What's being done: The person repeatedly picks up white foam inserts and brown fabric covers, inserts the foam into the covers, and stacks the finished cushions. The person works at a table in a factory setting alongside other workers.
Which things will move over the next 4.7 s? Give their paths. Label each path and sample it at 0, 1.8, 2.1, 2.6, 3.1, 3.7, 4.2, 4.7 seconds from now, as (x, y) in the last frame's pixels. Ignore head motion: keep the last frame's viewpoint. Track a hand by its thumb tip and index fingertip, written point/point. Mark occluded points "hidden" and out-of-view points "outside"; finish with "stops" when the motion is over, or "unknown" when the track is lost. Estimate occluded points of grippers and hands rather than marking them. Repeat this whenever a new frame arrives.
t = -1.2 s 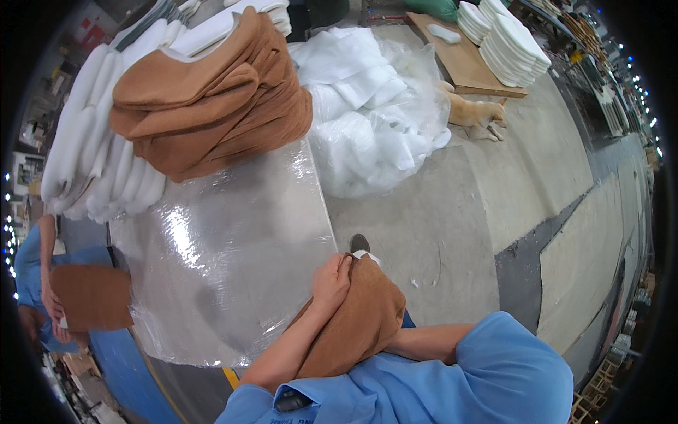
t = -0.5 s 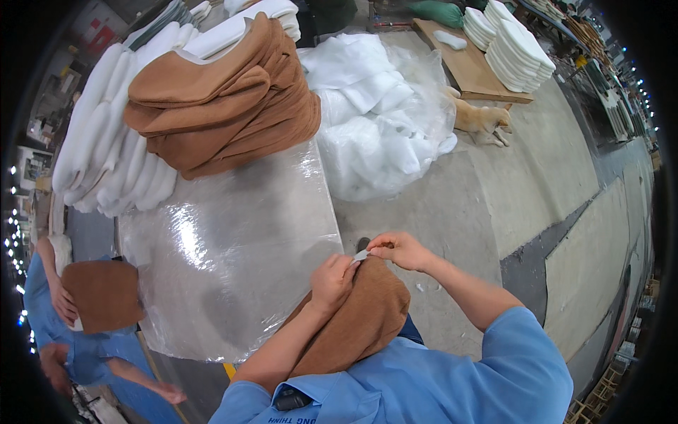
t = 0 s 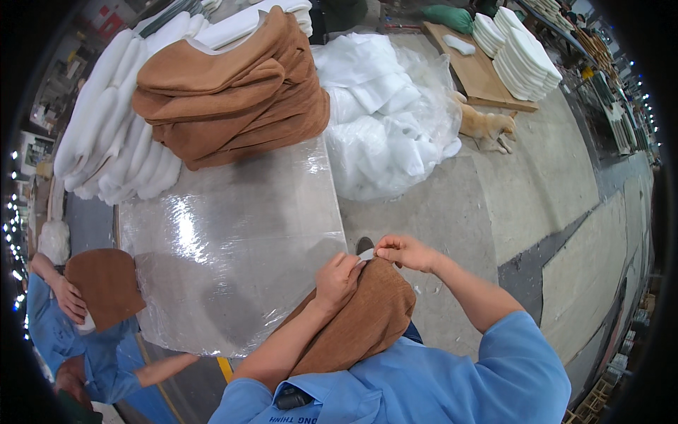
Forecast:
brown fabric cushion with white foam insert: (358, 317) (378, 315) (368, 308) (336, 294) (350, 292) (348, 292) (338, 300) (301, 332)
left hand: (363, 262)/(359, 262) (389, 251)/(380, 258) (380, 248)/(371, 255) (339, 240)/(334, 244) (328, 262)/(319, 267) (326, 276)/(314, 279) (307, 298)/(302, 299) (264, 303)/(264, 303)
right hand: (376, 251)/(378, 256) (395, 248)/(395, 255) (384, 245)/(386, 253) (355, 272)/(351, 267) (371, 264)/(368, 258) (356, 260)/(352, 253) (394, 280)/(400, 246) (330, 326)/(293, 321)

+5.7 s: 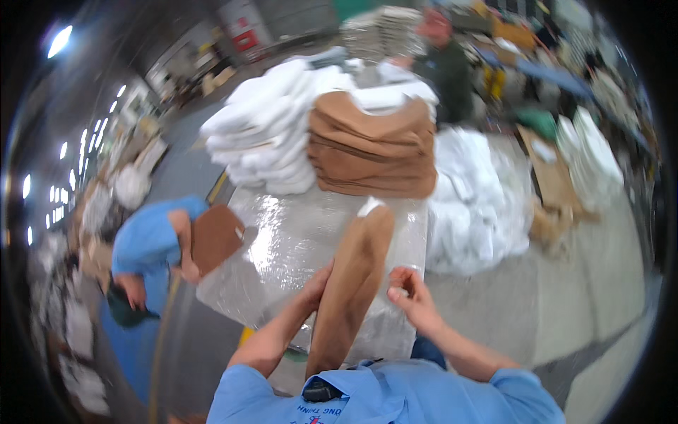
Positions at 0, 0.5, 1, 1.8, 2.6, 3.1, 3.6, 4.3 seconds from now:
brown fabric cushion with white foam insert: (352, 288) (359, 318) (367, 330) (391, 337) (383, 319) (385, 322) (389, 324) (387, 314)
left hand: (335, 257)/(352, 261) (368, 302)/(374, 313) (363, 309)/(365, 316) (399, 303)/(395, 306) (400, 284)/(399, 297) (394, 291)/(393, 301) (434, 273)/(431, 274) (435, 301)/(428, 295)
right hand: (386, 294)/(388, 275) (395, 311)/(396, 302) (399, 319)/(392, 313) (416, 327)/(412, 320) (431, 306)/(415, 303) (435, 293)/(421, 298) (441, 301)/(423, 304) (440, 302)/(418, 303)

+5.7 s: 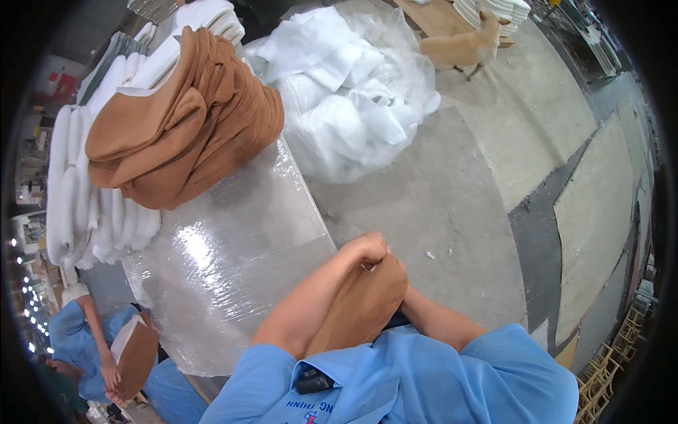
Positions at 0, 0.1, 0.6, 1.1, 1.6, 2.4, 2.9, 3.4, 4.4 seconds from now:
brown fabric cushion with white foam insert: (360, 307) (366, 306) (380, 309) (372, 307) (347, 305) (365, 321) (365, 321) (363, 314) (363, 326)
left hand: (389, 252)/(378, 261) (389, 253)/(379, 261) (381, 261)/(376, 259) (380, 260)/(371, 259) (335, 294)/(345, 287) (338, 306)/(327, 299) (342, 286)/(335, 290) (337, 283)/(329, 293) (328, 305)/(324, 308)
right hand: (385, 245)/(371, 254) (380, 249)/(370, 257) (380, 261)/(376, 265) (372, 261)/(368, 264) (403, 239)/(386, 251) (361, 275)/(370, 273) (343, 272)/(344, 267) (365, 239)/(366, 246) (354, 272)/(366, 265)

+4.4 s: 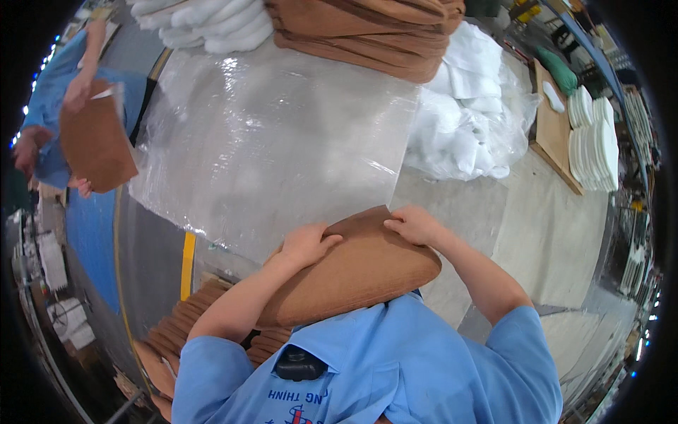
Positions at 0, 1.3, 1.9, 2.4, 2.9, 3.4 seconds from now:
brown fabric cushion with white foam insert: (352, 271) (332, 186) (299, 235) (330, 230) (348, 250) (365, 255)
left hand: (340, 231)/(328, 231) (281, 195)/(278, 177) (330, 239)/(330, 241) (350, 227)/(341, 227) (372, 215)/(364, 216) (395, 210)/(384, 211)
right hand: (387, 222)/(396, 226) (391, 244)/(397, 220) (371, 244)/(398, 218) (391, 232)/(384, 224) (396, 236)/(388, 227) (407, 226)/(388, 213)

